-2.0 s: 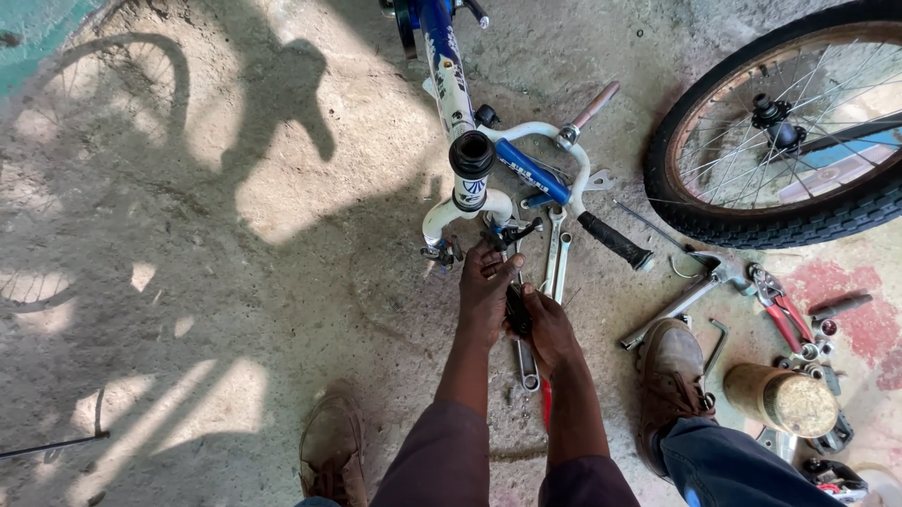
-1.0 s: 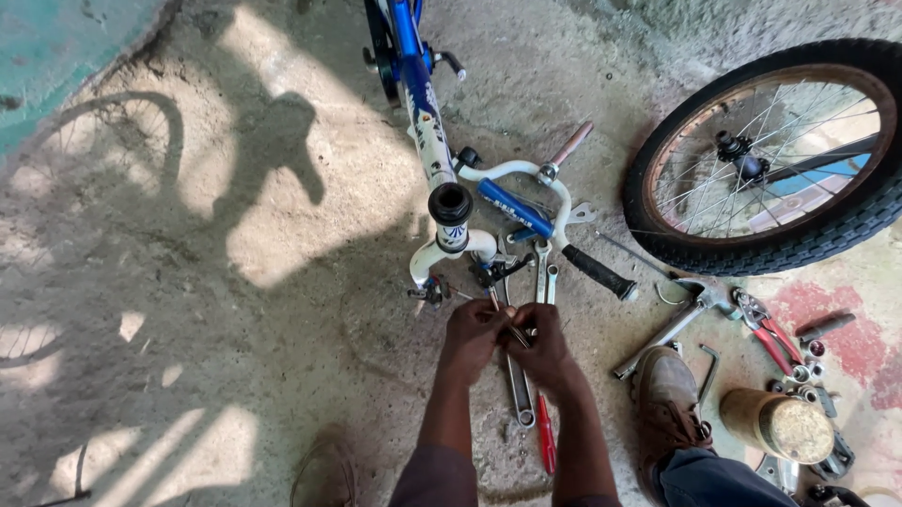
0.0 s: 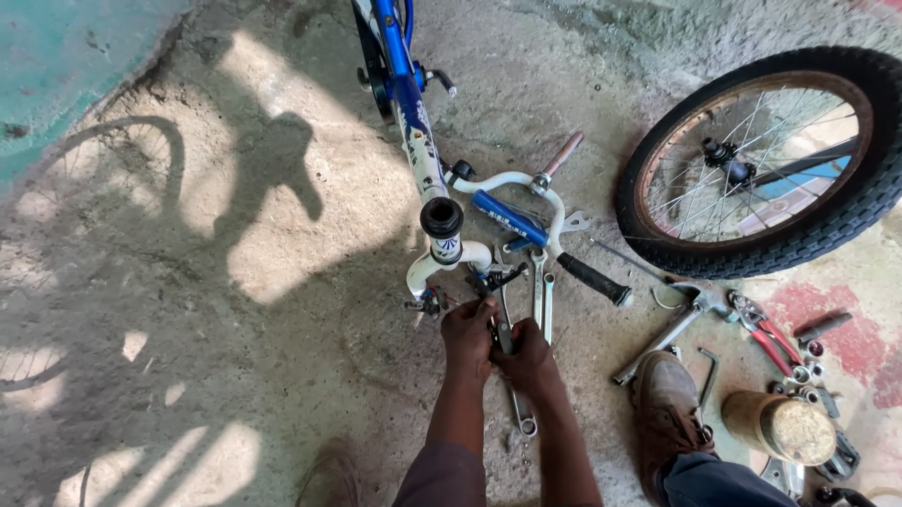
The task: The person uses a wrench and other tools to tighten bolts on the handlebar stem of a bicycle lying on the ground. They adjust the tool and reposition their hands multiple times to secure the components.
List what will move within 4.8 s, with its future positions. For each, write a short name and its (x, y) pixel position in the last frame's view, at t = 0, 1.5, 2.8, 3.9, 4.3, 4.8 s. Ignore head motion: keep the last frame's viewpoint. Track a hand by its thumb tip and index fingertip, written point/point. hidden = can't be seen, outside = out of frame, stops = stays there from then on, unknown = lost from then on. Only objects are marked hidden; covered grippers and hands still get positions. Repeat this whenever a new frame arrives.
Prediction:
folding hex key multi-tool: (503, 334) (511, 344) (515, 345) (493, 351) (497, 350) (504, 335)
left hand: (490, 297)/(491, 306) (477, 303)/(494, 300) (489, 301)/(498, 303) (487, 310)/(498, 314) (483, 307)/(494, 313) (500, 299)/(506, 322)
right hand: (495, 349)/(516, 339) (508, 354)/(516, 358) (509, 346)/(516, 354) (500, 320)/(490, 333) (501, 317)/(488, 333) (492, 333)/(500, 327)

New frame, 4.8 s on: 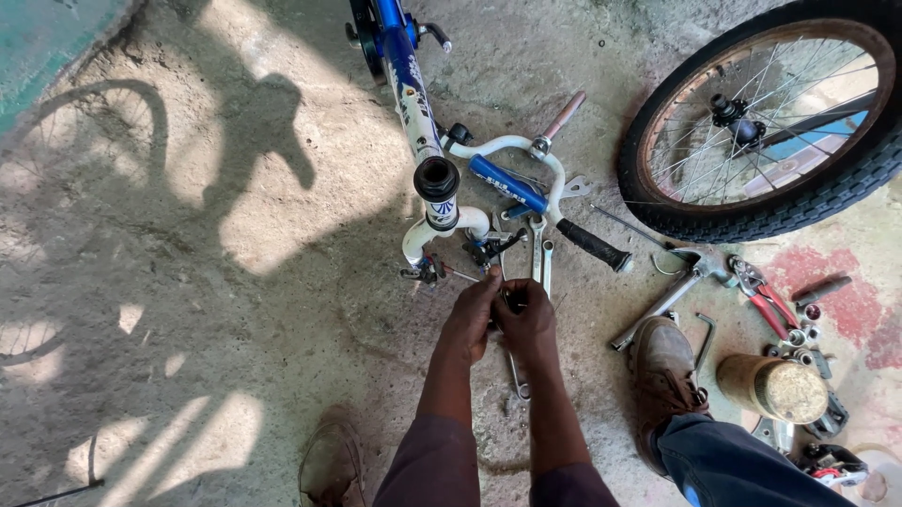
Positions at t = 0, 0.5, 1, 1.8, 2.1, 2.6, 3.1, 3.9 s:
folding hex key multi-tool: (506, 303) (512, 317) (503, 319) (500, 320) (502, 303) (495, 316) (498, 315) (456, 344)
left hand: (501, 266)/(507, 290) (510, 285)/(500, 282) (489, 270)/(492, 273) (488, 265)/(491, 274) (505, 278)/(500, 296) (489, 284)/(492, 291) (484, 268)/(484, 275) (438, 299)/(452, 294)
right hand: (493, 300)/(502, 295) (531, 295)/(522, 303) (501, 340)/(500, 318) (493, 299)/(488, 302) (481, 312)/(504, 292) (515, 294)/(486, 314) (478, 314)/(495, 303) (456, 309)/(449, 319)

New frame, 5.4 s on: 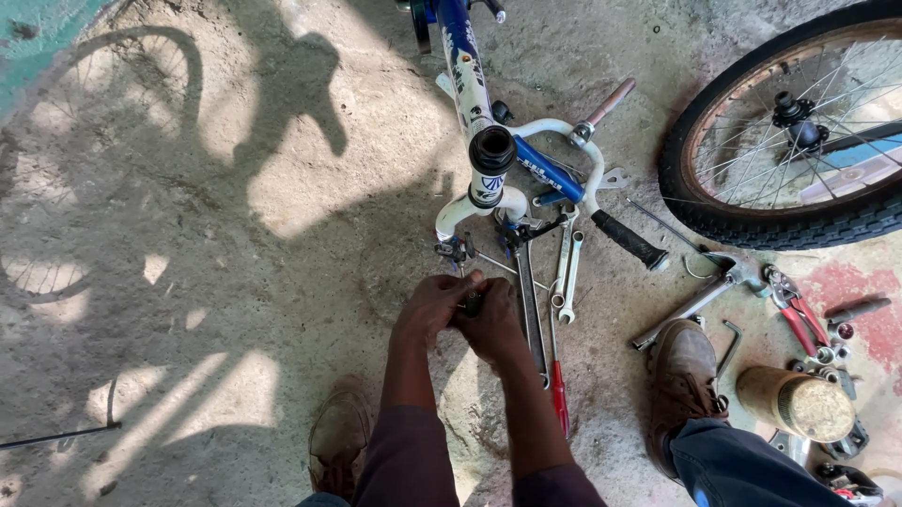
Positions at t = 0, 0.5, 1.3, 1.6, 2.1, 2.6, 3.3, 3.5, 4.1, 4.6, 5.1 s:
folding hex key multi-tool: (471, 303) (465, 321) (473, 323) (465, 314) (505, 380) stops
left hand: (479, 276)/(465, 290) (464, 291)/(467, 274) (474, 284)/(463, 281) (459, 279)/(452, 270) (465, 263)/(454, 272) (450, 268)/(469, 270) (463, 267)/(472, 270) (461, 266)/(469, 271) (455, 266)/(473, 266) stops
right hand: (446, 310)/(480, 297) (491, 302)/(472, 313) (467, 306)/(484, 304) (475, 301)/(463, 317) (484, 345)/(501, 338) (532, 255)/(505, 261) (511, 254)/(520, 259) (517, 252)/(516, 260) (512, 255)/(517, 263) (526, 253)/(506, 255) (514, 252)/(513, 259)

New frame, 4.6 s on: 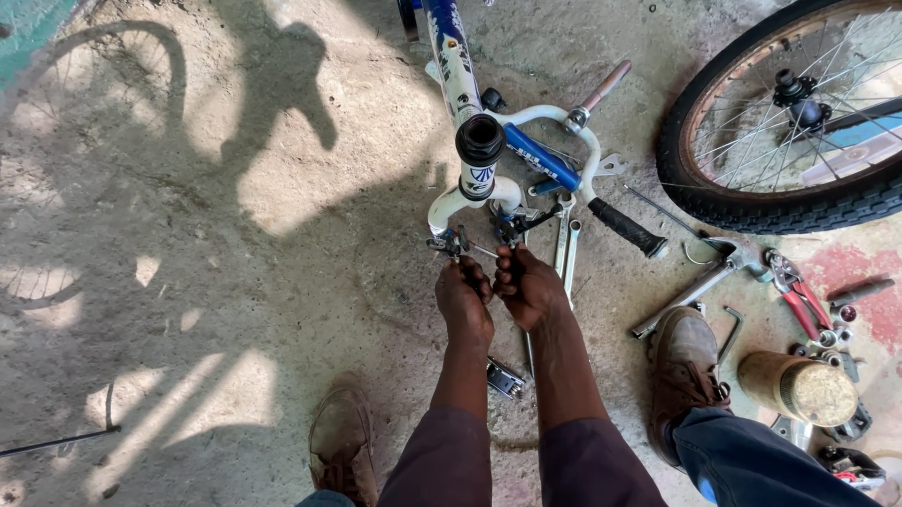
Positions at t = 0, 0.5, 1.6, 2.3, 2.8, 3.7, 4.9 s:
right hand: (523, 246)/(503, 249) (510, 246)/(510, 253) (509, 248)/(513, 254) (517, 245)/(505, 254) (507, 250)/(510, 255) (509, 253)/(512, 258) (508, 258)/(512, 255)

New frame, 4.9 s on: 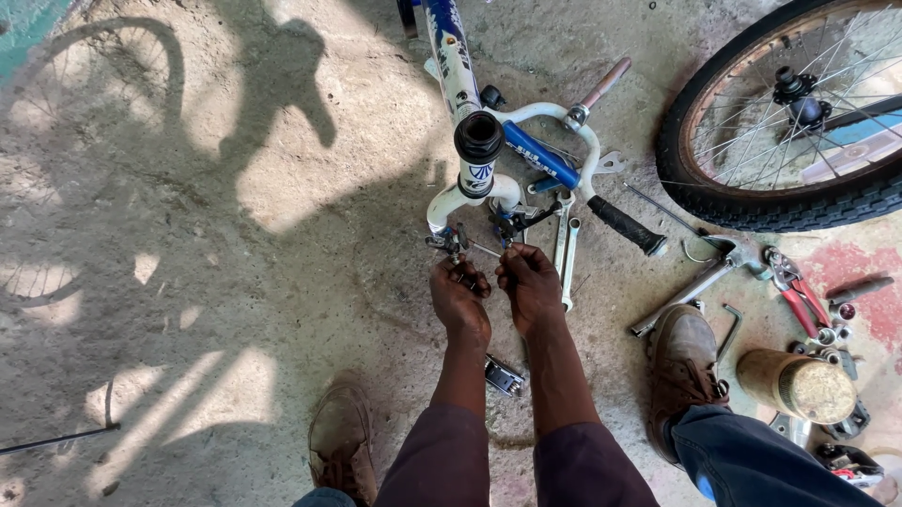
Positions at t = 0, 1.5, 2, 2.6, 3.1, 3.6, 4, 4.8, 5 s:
large adjustable wrench: (519, 235) (519, 235) (519, 235) (519, 235) (521, 287) (573, 289) (599, 312) stops
small metal bolt: (507, 246) (491, 282) (485, 283) (478, 283) (478, 283) (478, 283) (478, 283) hidden hidden
left hand: (435, 264)/(461, 257) (483, 278)/(487, 284) (462, 295)/(469, 296) (429, 276)/(442, 272) (431, 276)/(439, 274) (457, 223)/(429, 186) (401, 246)/(422, 224) (424, 248)/(431, 244) (428, 254)/(433, 250)
right hand: (507, 253)/(511, 251) (493, 288)/(496, 280) (500, 303)/(503, 305) (516, 306)/(548, 293) (511, 315)/(534, 312) (545, 330)/(568, 336) (574, 307)/(587, 303) (458, 254)/(451, 261) (452, 256)/(453, 265)

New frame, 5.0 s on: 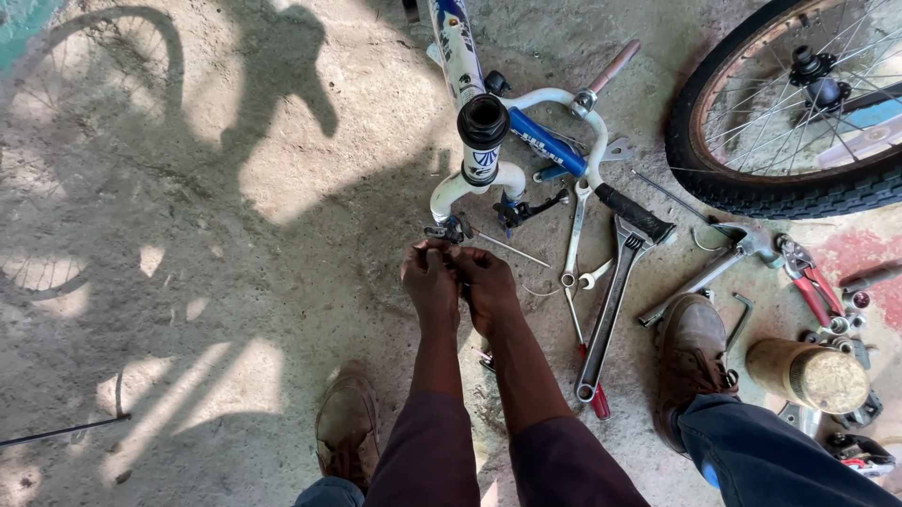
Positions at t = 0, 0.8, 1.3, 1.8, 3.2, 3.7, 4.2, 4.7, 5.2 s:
bicycle brake arm with pad: (447, 231) (447, 231) (447, 231) (447, 231) (447, 231) (447, 231) (464, 238) (471, 232) (488, 279)
left hand: (432, 246)/(438, 242) (445, 245)/(454, 254) (443, 246)/(450, 258) (445, 243)/(452, 254) (446, 241)/(457, 245) (431, 252)/(436, 241) (476, 198)/(467, 167) (476, 193)/(471, 169) (474, 197)/(463, 174)
right hand: (457, 249)/(457, 257) (458, 243)/(453, 256) (458, 245)/(453, 257) (452, 251)/(460, 257) (468, 257)/(460, 260) (481, 253)/(482, 243) (448, 235)/(459, 226) (458, 238)/(469, 238) (463, 285)/(482, 282)

